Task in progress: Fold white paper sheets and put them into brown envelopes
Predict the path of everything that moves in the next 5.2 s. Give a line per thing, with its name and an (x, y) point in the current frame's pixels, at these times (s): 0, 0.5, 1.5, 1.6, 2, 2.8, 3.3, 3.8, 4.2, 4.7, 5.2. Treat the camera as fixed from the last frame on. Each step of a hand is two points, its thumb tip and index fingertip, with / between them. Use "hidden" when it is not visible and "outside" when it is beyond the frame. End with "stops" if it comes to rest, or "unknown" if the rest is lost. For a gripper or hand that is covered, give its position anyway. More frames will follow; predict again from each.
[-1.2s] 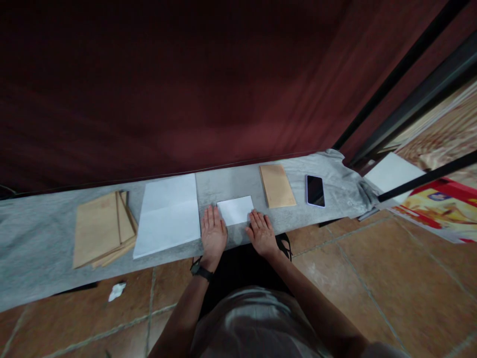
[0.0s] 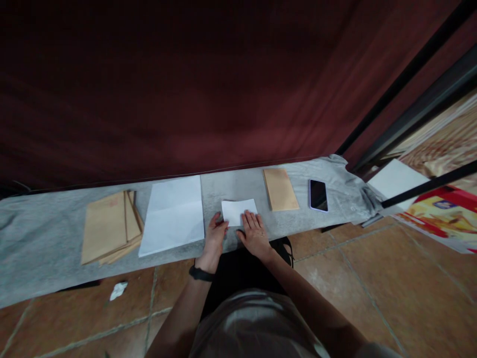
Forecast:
left hand: (229, 220)/(225, 214) (234, 219)/(227, 211) (251, 230)/(247, 214) (252, 231)/(245, 215) unknown
right hand: (238, 232)/(242, 215) (251, 209)/(242, 212) (247, 231)/(244, 216) (247, 230)/(245, 216) (251, 228)/(254, 212) (256, 223)/(256, 212) (243, 215)/(241, 205) (243, 214)/(246, 201) (245, 208)/(247, 199) (248, 208)/(247, 200) (241, 219)/(243, 207)

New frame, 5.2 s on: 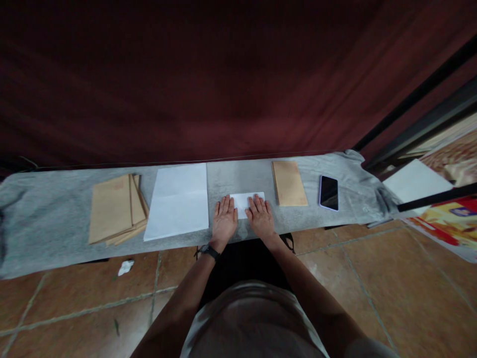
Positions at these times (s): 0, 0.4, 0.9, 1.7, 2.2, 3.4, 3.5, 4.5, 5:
left hand: (236, 211)/(233, 199) (255, 212)/(250, 198) (245, 212)/(239, 197) (245, 214)/(239, 200) (253, 233)/(254, 216) (251, 223)/(249, 207) (251, 220)/(248, 205) (245, 209)/(238, 195) (253, 222)/(250, 208)
right hand: (246, 212)/(249, 199) (251, 213)/(250, 199) (255, 210)/(257, 197) (253, 222)/(256, 207) (256, 222)/(259, 207) (256, 207)/(257, 195) (256, 207)/(257, 195) (251, 212)/(251, 200) (255, 211)/(258, 198)

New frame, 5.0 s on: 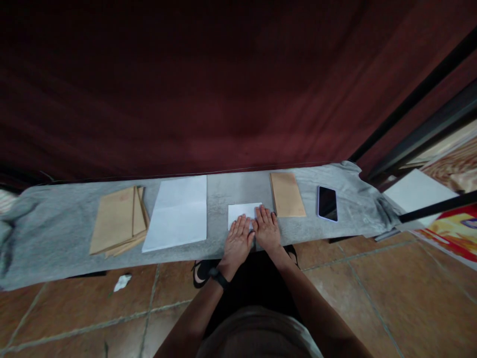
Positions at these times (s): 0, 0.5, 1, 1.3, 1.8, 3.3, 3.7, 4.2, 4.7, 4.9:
left hand: (251, 234)/(248, 219) (252, 244)/(248, 227) (255, 245)/(251, 225) (254, 244)/(252, 225) (251, 231)/(250, 218) (242, 229)/(239, 214) (246, 228)/(242, 214) (252, 237)/(251, 220) (248, 237)/(248, 220) (250, 233)/(249, 217)
right hand: (253, 222)/(256, 209) (250, 228)/(249, 215) (250, 222)/(248, 211) (252, 216)/(252, 205) (255, 238)/(252, 224) (251, 229)/(251, 215) (255, 234)/(257, 217) (257, 233)/(256, 218) (255, 238)/(257, 223) (257, 238)/(258, 223)

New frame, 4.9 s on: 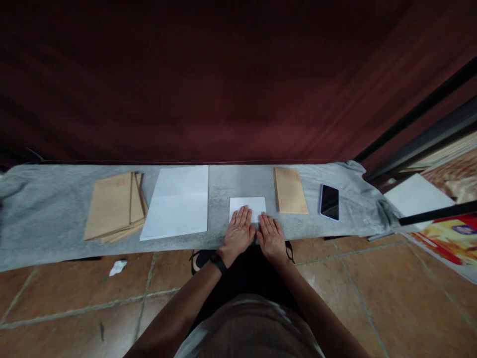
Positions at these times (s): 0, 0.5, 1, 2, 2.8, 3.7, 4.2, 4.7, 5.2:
left hand: (251, 227)/(251, 211) (248, 216)/(243, 201) (247, 217)/(244, 202) (250, 220)/(248, 206) (253, 238)/(256, 220) (247, 239)/(246, 220) (247, 239)/(246, 220) (247, 239)/(246, 220) (242, 239)/(235, 221)
right hand: (258, 233)/(259, 218) (258, 232)/(260, 217) (251, 213)/(251, 202) (253, 227)/(254, 212) (254, 229)/(258, 213) (247, 219)/(247, 207) (254, 212)/(259, 199) (255, 228)/(257, 213) (256, 229)/(259, 214)

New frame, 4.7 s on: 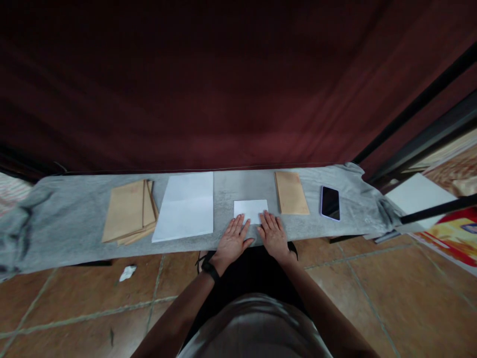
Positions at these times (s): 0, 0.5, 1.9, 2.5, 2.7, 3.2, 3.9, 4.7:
left hand: (251, 240)/(250, 221) (246, 240)/(239, 222) (254, 223)/(254, 208) (251, 219)/(247, 206) (248, 219)/(242, 206) (241, 222)/(236, 209) (208, 235)/(200, 224) (202, 235)/(203, 228)
right hand: (259, 229)/(260, 215) (260, 230)/(262, 215) (255, 223)/(255, 210) (256, 217)/(258, 205) stops

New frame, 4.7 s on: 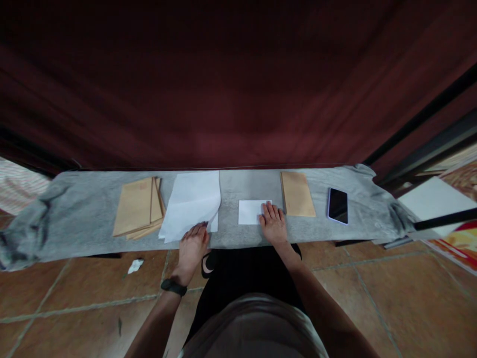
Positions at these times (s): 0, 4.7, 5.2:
large white paper sheet: (192, 204) (201, 193) (201, 193)
brown envelope: (134, 206) (204, 222) (223, 234)
left hand: (207, 233)/(208, 226) (223, 236)/(222, 241) (235, 259)/(242, 224)
right hand: (262, 217)/(264, 205) (229, 228)/(224, 227) (251, 231)/(246, 230)

